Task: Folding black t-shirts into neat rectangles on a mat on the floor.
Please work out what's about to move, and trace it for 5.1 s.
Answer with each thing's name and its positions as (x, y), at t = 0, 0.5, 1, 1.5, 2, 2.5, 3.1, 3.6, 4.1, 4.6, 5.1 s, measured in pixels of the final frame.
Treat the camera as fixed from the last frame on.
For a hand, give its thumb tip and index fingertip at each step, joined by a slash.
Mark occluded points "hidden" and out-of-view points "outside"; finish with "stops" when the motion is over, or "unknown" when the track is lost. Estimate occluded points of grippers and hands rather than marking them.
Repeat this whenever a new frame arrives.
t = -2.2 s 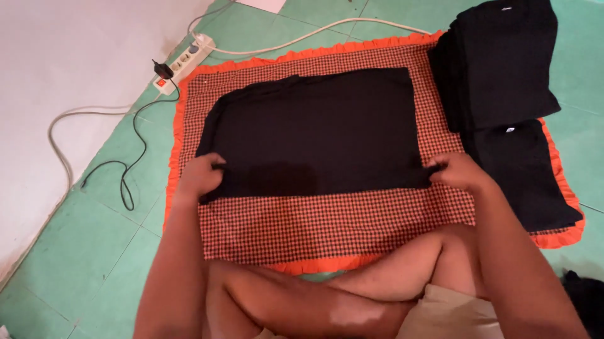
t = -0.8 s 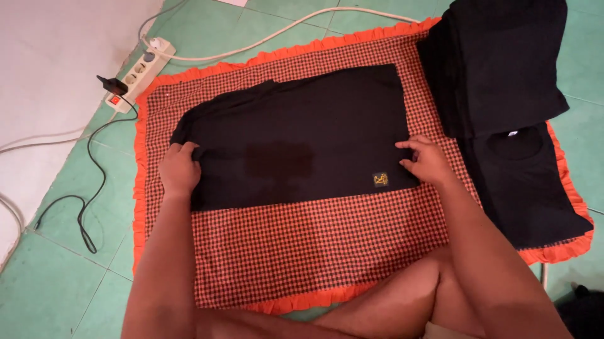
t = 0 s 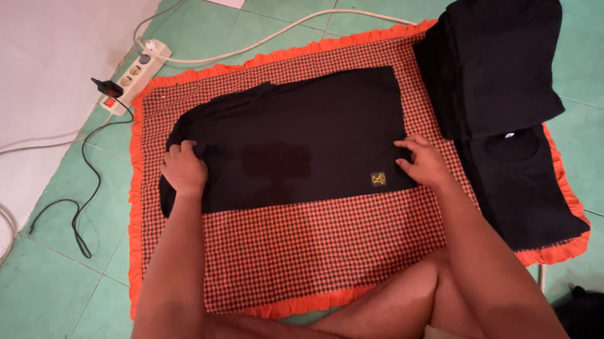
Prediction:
black t-shirt with yellow logo patch: (291, 145) (292, 144) (289, 144) (284, 141) (276, 143) stops
left hand: (193, 157)/(192, 147) (179, 187)/(171, 184) (164, 223)/(168, 203) (183, 222)/(177, 203) (174, 202)/(172, 206) (169, 212)/(168, 203) (163, 209)/(163, 196) (164, 199)/(162, 198) (158, 198)/(160, 201) (159, 203)/(160, 196) (165, 200)/(161, 202)
right hand: (399, 162)/(396, 143) (358, 180)/(367, 145) (321, 191)/(313, 160) (211, 162)/(195, 147) (212, 127)/(209, 118) (204, 127)/(201, 127) (205, 108)/(186, 94) (215, 112)/(194, 90) (221, 110)/(197, 88) stops

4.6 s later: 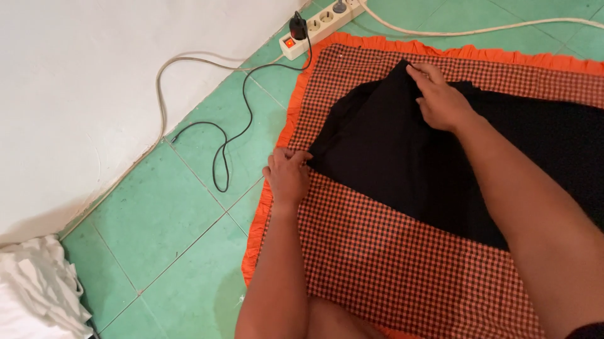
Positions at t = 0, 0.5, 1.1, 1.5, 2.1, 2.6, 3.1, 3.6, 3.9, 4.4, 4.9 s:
black t-shirt with yellow logo patch: (470, 160) (468, 162) (473, 166) (472, 165) (478, 165) (479, 162) stops
left hand: (301, 168)/(308, 161) (305, 166)/(302, 167) (373, 162)/(385, 151) (429, 176)/(430, 163) (415, 156)/(410, 148) (411, 151)/(406, 142) (407, 139)/(404, 137) (345, 132)/(333, 121) (344, 131)/(327, 131) (330, 123)/(318, 126) (406, 148)/(418, 140)
right hand: (419, 99)/(408, 68) (420, 100)/(407, 69) (542, 176)/(539, 161) (581, 230)/(592, 200) outside outside outside outside stops

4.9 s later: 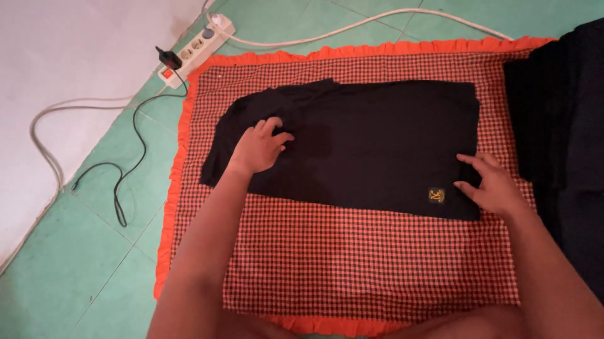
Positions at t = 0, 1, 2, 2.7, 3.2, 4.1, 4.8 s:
black t-shirt with yellow logo patch: (351, 147) (344, 147) (344, 146) (347, 147) (344, 148) (294, 149) (290, 151)
left hand: (283, 146)/(291, 138) (317, 194)/(313, 163) (339, 149)/(330, 146) (355, 198)/(357, 165) (255, 183)/(244, 156) (203, 171)/(196, 175) (186, 173)/(184, 174)
right hand: (459, 184)/(459, 157) (393, 201)/(404, 164) (384, 199)/(393, 161) (378, 202)/(396, 164) (385, 202)/(399, 161) (215, 145)/(200, 132) (206, 143)/(203, 135)

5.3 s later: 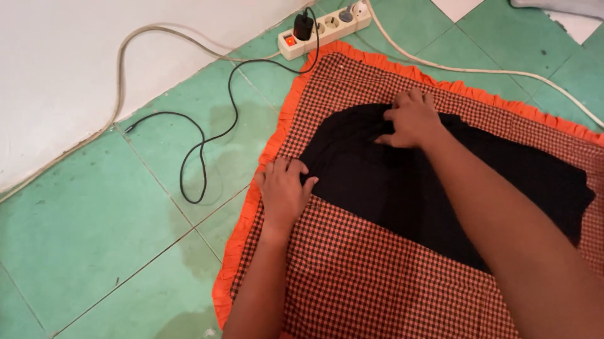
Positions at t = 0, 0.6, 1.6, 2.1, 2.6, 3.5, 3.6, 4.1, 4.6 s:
black t-shirt with yellow logo patch: (444, 188) (444, 187) (447, 190) (447, 189) (446, 189) (446, 180) (445, 182) (466, 187) (459, 184)
left hand: (314, 182)/(302, 174) (314, 180)/(304, 172) (314, 170)/(304, 171) (311, 170)/(301, 171) (311, 167)/(300, 170) (312, 166)/(301, 169) (313, 167)/(301, 170) (320, 170)/(316, 166) (441, 176)/(439, 170)
right hand: (377, 140)/(387, 122) (392, 127)/(401, 90) (396, 116)/(389, 102) (412, 124)/(392, 95) (333, 182)/(324, 153) (387, 191)/(384, 163) (435, 168)/(444, 144) (548, 231)/(557, 219) (565, 234)/(568, 229)

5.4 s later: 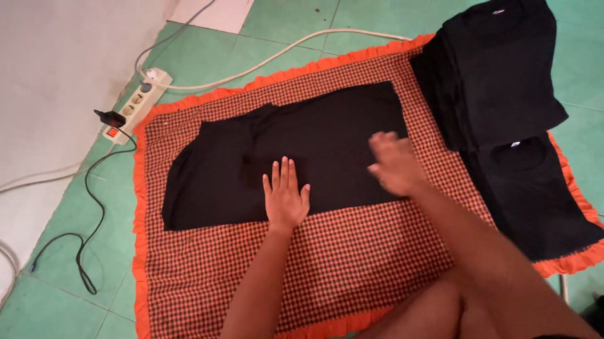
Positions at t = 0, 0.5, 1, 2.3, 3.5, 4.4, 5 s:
left hand: (307, 185)/(291, 161) (309, 186)/(289, 161) (355, 209)/(343, 177) (297, 198)/(290, 173) (347, 196)/(334, 162) (306, 199)/(283, 173) (183, 227)/(166, 207)
right hand: (369, 165)/(372, 137) (376, 177)/(389, 146) (354, 194)/(364, 156) (355, 194)/(365, 157) (348, 199)/(354, 162) (353, 184)/(364, 149) (354, 180)/(369, 144)

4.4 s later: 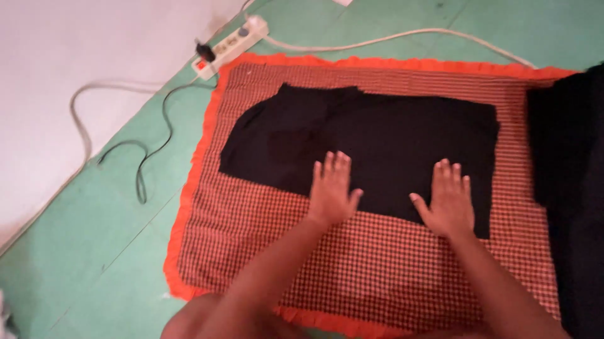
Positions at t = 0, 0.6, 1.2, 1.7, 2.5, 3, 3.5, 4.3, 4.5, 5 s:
black t-shirt with yellow logo patch: (368, 155) (357, 149) (337, 146) (339, 148) (337, 148) (334, 147) (334, 149) (323, 142) (332, 145) (336, 145)
left hand: (361, 192)/(348, 159) (236, 174)/(228, 150) (266, 163)/(260, 140) (265, 162)/(258, 140) (230, 144)/(226, 136) (231, 144)/(229, 142) (224, 144)/(228, 139) (223, 148)/(234, 136) stops
right hand: (412, 196)/(438, 165) (416, 192)/(446, 162) (297, 97)/(302, 76) (292, 88)/(295, 75) (290, 90)/(289, 80) (288, 93)/(288, 79) (289, 75)/(281, 78) (248, 144)/(236, 123) (274, 124)/(263, 102) (283, 117)/(278, 92)

